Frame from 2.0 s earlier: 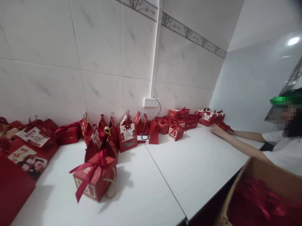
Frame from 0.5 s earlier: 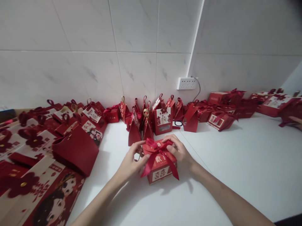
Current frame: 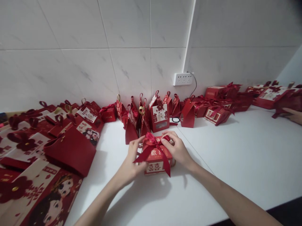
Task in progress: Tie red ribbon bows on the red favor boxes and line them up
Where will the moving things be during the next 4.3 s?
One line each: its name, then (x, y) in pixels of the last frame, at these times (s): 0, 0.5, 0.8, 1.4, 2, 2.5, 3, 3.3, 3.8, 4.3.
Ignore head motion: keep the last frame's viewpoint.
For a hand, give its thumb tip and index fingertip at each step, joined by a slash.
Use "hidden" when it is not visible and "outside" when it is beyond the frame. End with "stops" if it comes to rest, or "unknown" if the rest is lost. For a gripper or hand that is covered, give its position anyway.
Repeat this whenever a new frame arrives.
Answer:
red favor box with bow and gold rope handles: (156, 155) (158, 156) (157, 156) (156, 157) (158, 158) (156, 157) (156, 157) (156, 157) (155, 153) (154, 145)
left hand: (145, 161)/(145, 138) (151, 150)/(141, 162) (163, 160)/(158, 175) (164, 165)/(162, 179) (148, 141)/(146, 140) (148, 144)/(140, 156) (148, 147)/(143, 158) (146, 147)/(139, 158) (143, 145)/(139, 153) (157, 163)/(155, 166)
right hand: (162, 138)/(162, 140) (163, 136)/(163, 139) (161, 138)/(163, 141) (161, 138)/(165, 142) (161, 138)/(166, 142) (162, 138)/(162, 143) (162, 141)/(160, 142) (163, 141)/(162, 143) (163, 168)/(158, 130) (156, 156)/(166, 129)

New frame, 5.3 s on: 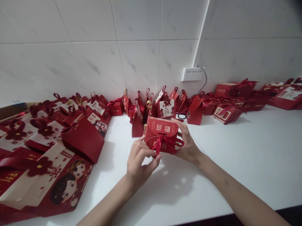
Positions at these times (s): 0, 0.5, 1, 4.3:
red favor box with bow and gold rope handles: (161, 136) (173, 124) (173, 124) hidden
left hand: (158, 153)/(156, 157) (137, 134)/(136, 142) (145, 137)/(142, 146) (171, 163)/(168, 168)
right hand: (163, 148)/(177, 122) (181, 130)/(173, 122) (186, 119)/(172, 123) outside

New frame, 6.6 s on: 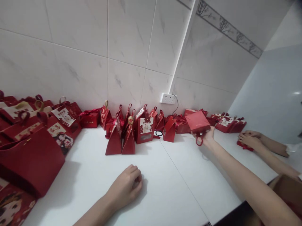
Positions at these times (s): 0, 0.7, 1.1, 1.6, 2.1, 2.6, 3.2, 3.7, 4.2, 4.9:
red favor box with bow, gold lettering and red cord handles: (197, 122) (124, 135) (127, 144) (125, 159) (128, 158) (132, 154) stops
left hand: (140, 180)/(139, 186) (139, 209)/(133, 206) (114, 159)/(109, 149) (121, 155)/(119, 145) (121, 154)/(117, 160) (130, 166)/(135, 165) (128, 161)/(123, 159) (125, 159)/(123, 159) (131, 166)/(131, 160) (129, 162)/(128, 163)
right hand: (208, 124)/(201, 126) (142, 129)/(132, 137) (126, 167)/(141, 146) (131, 161)/(138, 147) (134, 154)/(138, 143) (140, 149)/(141, 141) (139, 150)/(141, 141) (136, 152)/(139, 142) (139, 151)/(141, 142) (137, 152)/(139, 143)

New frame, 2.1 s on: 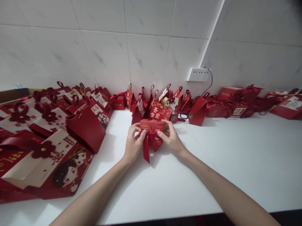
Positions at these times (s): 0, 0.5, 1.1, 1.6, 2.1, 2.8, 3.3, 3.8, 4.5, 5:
left hand: (145, 130)/(142, 134) (154, 141)/(159, 140) (152, 136)/(147, 134) (149, 134)/(147, 134) (155, 141)/(154, 136) (153, 137)/(152, 138) (153, 139)/(153, 139) (147, 132)/(146, 137) (138, 126)/(138, 130) (143, 129)/(142, 132)
right hand: (158, 131)/(161, 122) (163, 127)/(164, 120) (162, 128)/(164, 121) (160, 130)/(162, 121) (162, 129)/(164, 121) (160, 130)/(162, 121) (161, 130)/(163, 122) (158, 135)/(162, 119) (154, 144)/(158, 119) (153, 143)/(159, 118)

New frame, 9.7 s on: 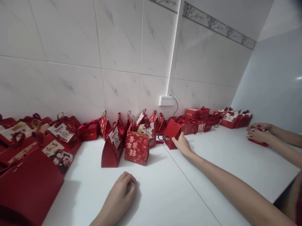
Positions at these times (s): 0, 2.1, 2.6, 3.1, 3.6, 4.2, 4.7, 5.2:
red favor box with bow and oval gold emblem: hidden hidden (125, 180) (128, 172) (137, 172) (138, 188) (139, 193) (139, 191)
plain red triangular favor box: (172, 134) hidden (160, 132) stops
left hand: (133, 183)/(135, 187) (124, 176)/(128, 178) (109, 168)/(111, 159) (121, 174)/(115, 156) (112, 176)/(112, 156) (118, 168)/(121, 163) (119, 167)/(119, 178) outside

